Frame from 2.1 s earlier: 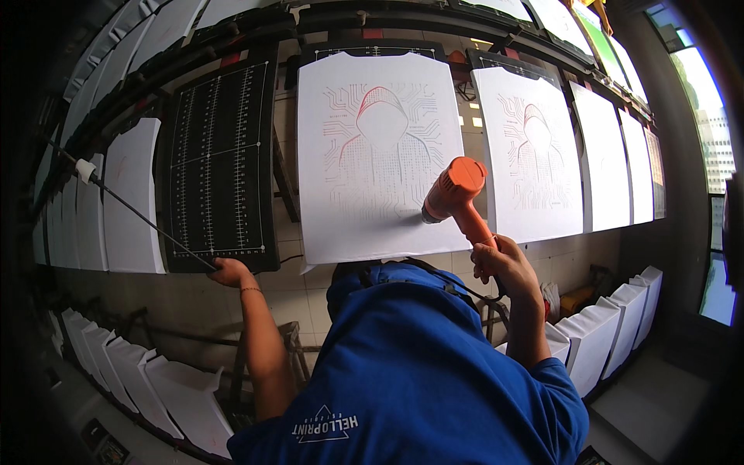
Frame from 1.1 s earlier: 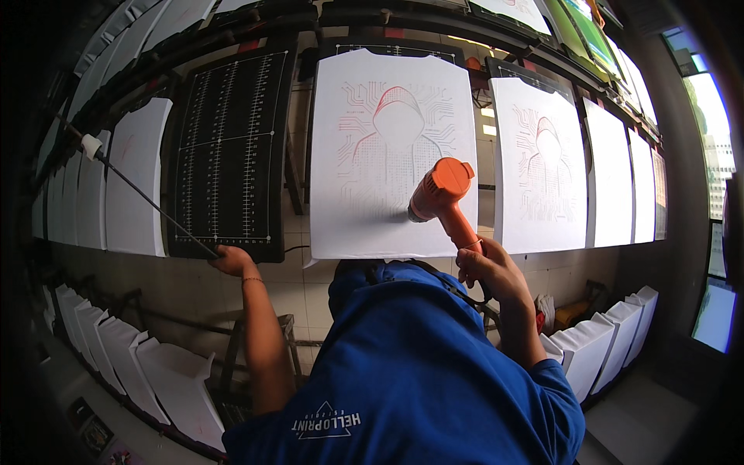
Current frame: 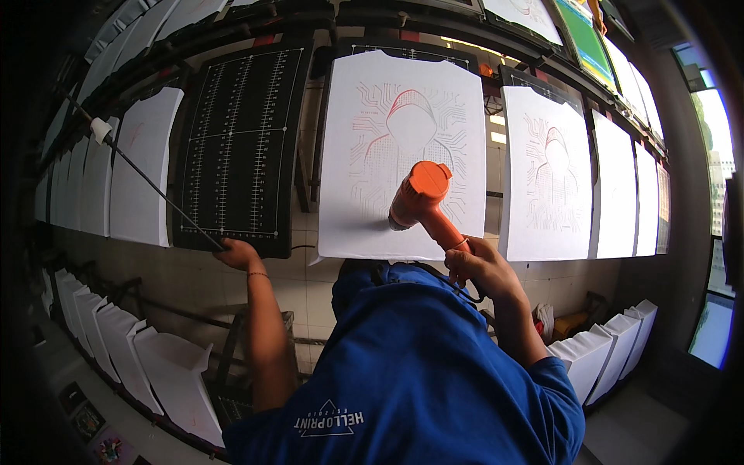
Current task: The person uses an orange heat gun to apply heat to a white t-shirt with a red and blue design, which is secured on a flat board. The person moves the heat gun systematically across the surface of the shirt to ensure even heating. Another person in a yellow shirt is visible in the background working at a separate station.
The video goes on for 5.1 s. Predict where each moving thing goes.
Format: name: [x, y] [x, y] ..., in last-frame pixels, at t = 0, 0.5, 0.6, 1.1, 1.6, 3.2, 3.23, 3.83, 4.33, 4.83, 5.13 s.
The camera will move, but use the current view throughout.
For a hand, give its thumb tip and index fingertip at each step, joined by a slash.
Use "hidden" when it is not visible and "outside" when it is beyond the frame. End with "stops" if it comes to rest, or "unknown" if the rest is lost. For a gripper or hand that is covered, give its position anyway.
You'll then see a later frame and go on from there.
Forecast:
orange heat gun: [422, 198] [402, 186] [385, 191] [372, 166] [447, 142] [622, 199] [624, 195] [624, 146] [603, 119] [611, 128] [603, 123]
black power cord with white plug: [160, 194] [160, 193] [160, 193] [157, 188] [165, 181] [531, 207] [537, 206] [383, 191] [319, 196] [268, 226] [287, 201]
left hand: [222, 241]/[217, 245] [222, 241]/[216, 245] [222, 241]/[215, 245] [223, 242]/[218, 249] [228, 237]/[220, 243] [536, 239]/[531, 222] [543, 239]/[540, 223] [447, 231]/[440, 222] [394, 254]/[386, 248] [362, 265]/[345, 264] [370, 255]/[348, 258]
right hand: [449, 250]/[445, 251] [420, 249]/[419, 251] [413, 251]/[412, 252] [395, 228]/[394, 229] [429, 196]/[426, 199] [618, 232]/[605, 222] [621, 229]/[608, 219] [624, 167]/[620, 176] [607, 147]/[601, 153] [612, 152]/[607, 158] [608, 148]/[601, 155]

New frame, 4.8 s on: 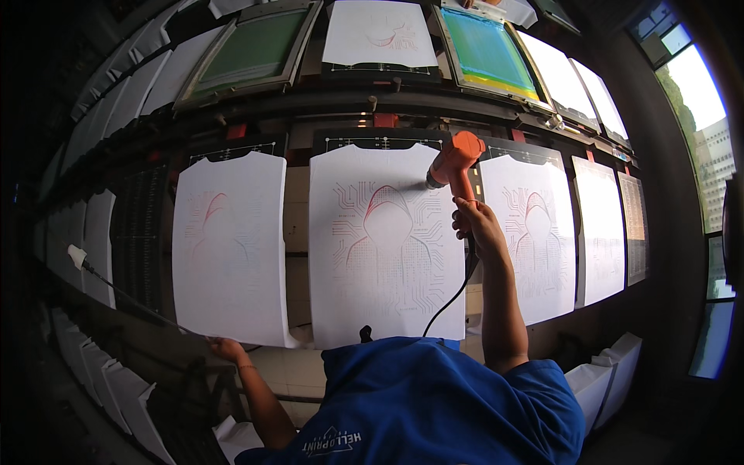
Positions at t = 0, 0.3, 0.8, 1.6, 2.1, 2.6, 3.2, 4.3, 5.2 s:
orange heat gun: [457, 162] [431, 162] [464, 169] [439, 175] [473, 185] [450, 192] [455, 204] [424, 224] [465, 238]
black power cord with white plug: [145, 307] [153, 292] [153, 294] [151, 297] [153, 297] [152, 299] [151, 300] [153, 299] [154, 289]
right hand: [458, 199]/[457, 209] [440, 199]/[438, 209] [465, 206]/[464, 216] [445, 217]/[442, 223] [474, 223]/[469, 224] [459, 234]/[457, 241] [463, 248]/[459, 252] [441, 270]/[437, 274] [471, 282]/[465, 284]

